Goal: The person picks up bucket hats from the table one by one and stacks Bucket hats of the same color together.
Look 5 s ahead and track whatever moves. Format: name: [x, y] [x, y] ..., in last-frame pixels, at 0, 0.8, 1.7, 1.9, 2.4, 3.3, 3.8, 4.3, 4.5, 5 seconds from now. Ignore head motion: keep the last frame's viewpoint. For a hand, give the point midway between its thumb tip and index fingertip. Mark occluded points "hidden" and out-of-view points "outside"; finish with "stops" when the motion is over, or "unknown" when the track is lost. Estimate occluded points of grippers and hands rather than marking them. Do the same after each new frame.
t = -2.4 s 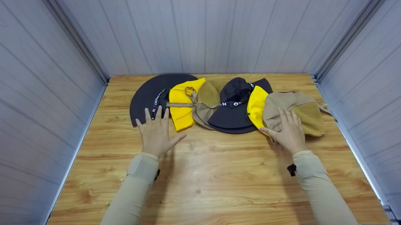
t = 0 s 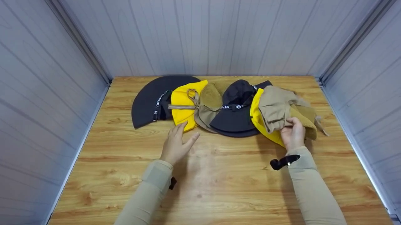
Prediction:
khaki bucket hat with knitted crown: [287, 112] [254, 109] [225, 125] [224, 126] [217, 120] [208, 117] [211, 120] [215, 125] [215, 129] [214, 139]
left hand: [190, 126] [205, 123] [204, 126] [204, 129] [199, 126] [197, 125] [195, 124] [176, 118] [172, 118] [173, 125]
right hand: [286, 117] [264, 124] [248, 135] [247, 136] [246, 127] [247, 120] [244, 130] [252, 130] [253, 130] [250, 134]

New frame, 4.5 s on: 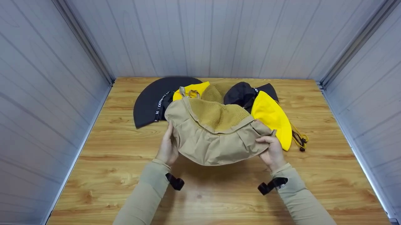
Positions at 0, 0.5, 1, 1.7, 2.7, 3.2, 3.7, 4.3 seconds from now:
khaki bucket hat with knitted crown: [216, 129] [215, 139] [208, 143] [185, 155] [179, 162] stops
left hand: [174, 118] [175, 125] [172, 133] [150, 144] [139, 154] stops
right hand: [254, 132] [250, 135] [244, 139] [226, 151] [221, 161] [221, 161] [219, 159] [222, 156]

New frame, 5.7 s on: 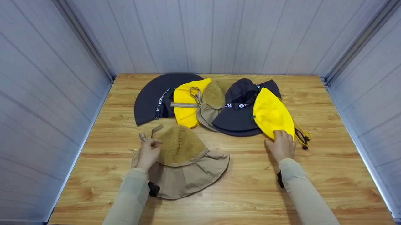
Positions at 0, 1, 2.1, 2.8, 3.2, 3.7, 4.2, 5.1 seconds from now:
yellow bucket hat with sprout: [273, 114] [271, 109] [244, 113] [228, 120] [225, 118] [223, 113] [229, 113] [246, 119]
left hand: [158, 144] [184, 141] [218, 135] [212, 124] [205, 123] [202, 122] [210, 122] [205, 121]
right hand: [268, 134] [278, 123] [261, 115] [251, 119] [252, 118] [259, 121] [258, 123] [275, 126]

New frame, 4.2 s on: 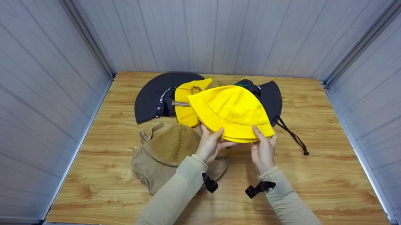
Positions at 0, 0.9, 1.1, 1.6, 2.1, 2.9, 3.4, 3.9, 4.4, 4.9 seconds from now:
yellow bucket hat with sprout: [231, 113] [248, 119] [250, 120] [262, 123] [274, 136] [271, 156] [269, 163] stops
left hand: [213, 121] [206, 120] [206, 118] [220, 121] [230, 135] [233, 150] [232, 157] [232, 158] stops
right hand: [260, 123] [277, 127] [279, 127] [294, 128] [303, 137] [297, 151] [295, 159] stops

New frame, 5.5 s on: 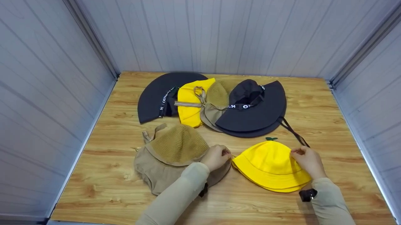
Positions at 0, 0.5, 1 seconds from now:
left hand: [229, 153] [209, 129] unknown
right hand: [290, 152] [271, 143] unknown

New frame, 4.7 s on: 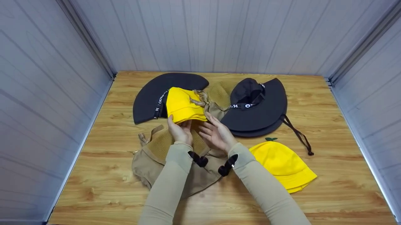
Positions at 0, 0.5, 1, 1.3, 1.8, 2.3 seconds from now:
yellow bucket hat with sprout: [184, 105] [184, 105] [180, 104] [180, 104] [172, 104] hidden
left hand: [173, 111] [172, 108] [184, 105] [183, 107] [175, 106] unknown

